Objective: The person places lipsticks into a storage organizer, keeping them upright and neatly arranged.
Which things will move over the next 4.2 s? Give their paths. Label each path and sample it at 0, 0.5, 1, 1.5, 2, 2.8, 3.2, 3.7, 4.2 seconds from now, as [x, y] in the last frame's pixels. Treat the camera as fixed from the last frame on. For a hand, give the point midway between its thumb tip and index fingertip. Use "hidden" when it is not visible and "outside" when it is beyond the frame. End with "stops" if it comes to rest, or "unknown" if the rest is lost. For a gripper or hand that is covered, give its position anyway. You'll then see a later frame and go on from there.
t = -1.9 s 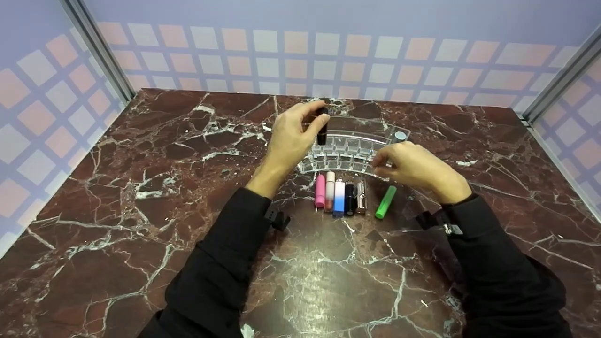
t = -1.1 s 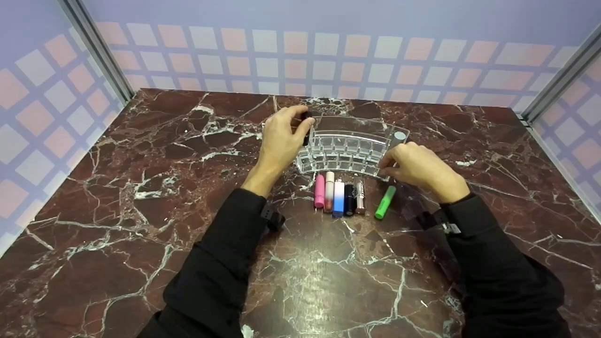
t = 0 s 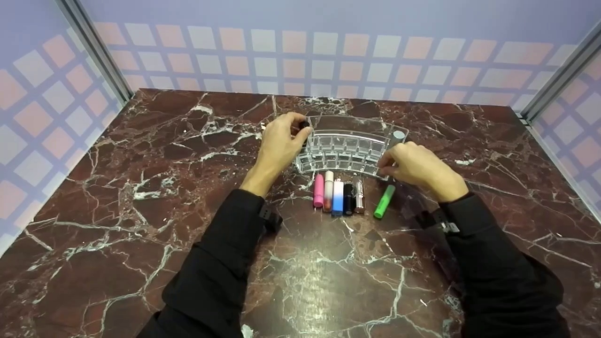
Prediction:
left hand: [305, 121] [304, 122] [302, 124] [302, 123] [300, 127] [295, 149] [297, 157] stops

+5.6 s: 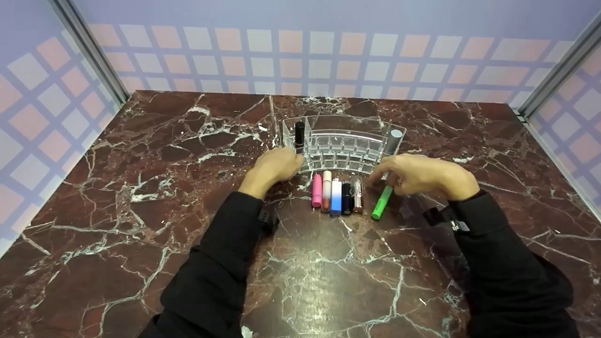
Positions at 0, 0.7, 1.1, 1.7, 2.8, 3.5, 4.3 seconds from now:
left hand: [293, 160] [293, 160] [293, 160] [293, 160] [294, 160] [292, 157] [332, 179]

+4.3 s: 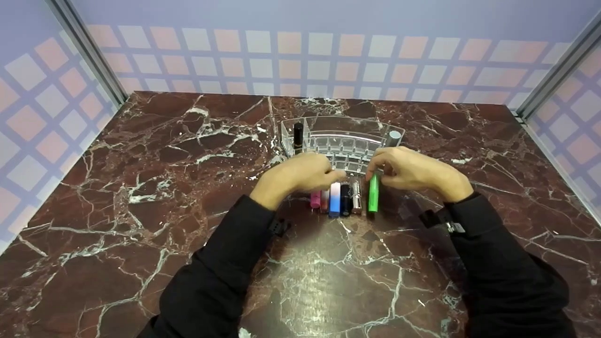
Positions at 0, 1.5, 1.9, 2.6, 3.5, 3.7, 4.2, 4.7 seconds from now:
green lipstick tube: [374, 193] [352, 182] [350, 179] [352, 156] [351, 156] [355, 159] [353, 151] [354, 158]
left hand: [331, 180] [333, 200] [331, 196] [335, 177] [341, 180] [341, 181] [336, 171] [342, 182]
right hand: [373, 175] [360, 173] [360, 170] [362, 143] [351, 139] [350, 138] [356, 137] [354, 141]

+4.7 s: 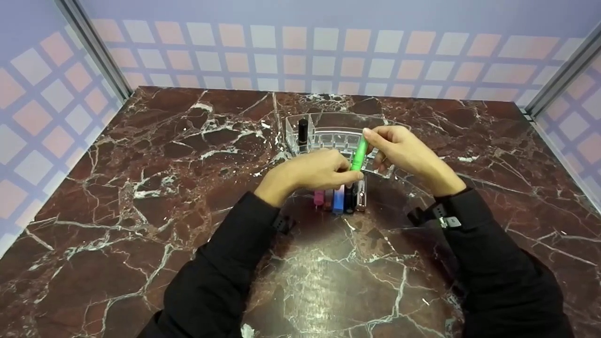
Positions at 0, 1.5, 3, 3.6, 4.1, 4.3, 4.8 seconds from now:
green lipstick tube: [360, 155] [363, 157] [382, 133] [382, 136] [384, 137] [382, 140] [381, 143]
left hand: [346, 180] [353, 181] [309, 151] [296, 154] stops
right hand: [359, 138] [359, 141] [385, 111] [383, 120] [385, 119] [383, 125] [382, 127]

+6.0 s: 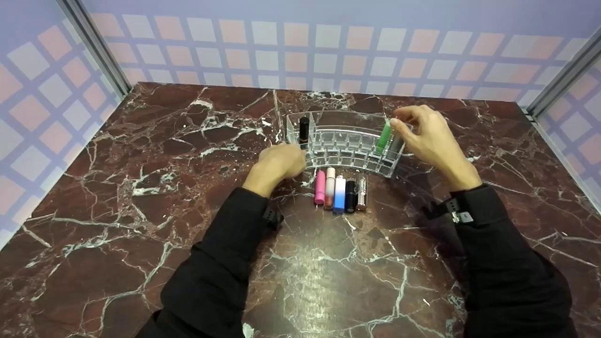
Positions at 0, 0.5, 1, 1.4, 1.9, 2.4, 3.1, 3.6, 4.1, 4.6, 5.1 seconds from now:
left hand: [297, 157] [297, 158] [297, 157] [297, 159] [297, 158] [297, 157] [297, 156] [298, 156] [303, 157] [314, 166] [314, 175]
right hand: [390, 116] [395, 114] [397, 151] [393, 162] [390, 165] stops

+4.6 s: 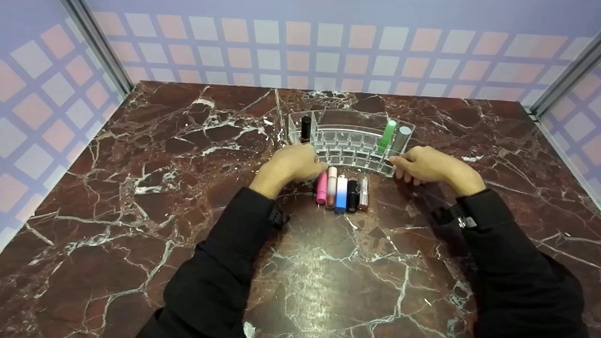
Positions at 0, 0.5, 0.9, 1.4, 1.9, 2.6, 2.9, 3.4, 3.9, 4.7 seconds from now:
hot pink lipstick tube: [322, 187] [321, 191] [316, 194] [315, 195] [316, 195] [317, 192] [321, 187] [323, 176] [329, 164] [355, 153]
left hand: [316, 166] [316, 174] [311, 179] [309, 182] [310, 181] [310, 175] [315, 170] [317, 157] [321, 147] [349, 138]

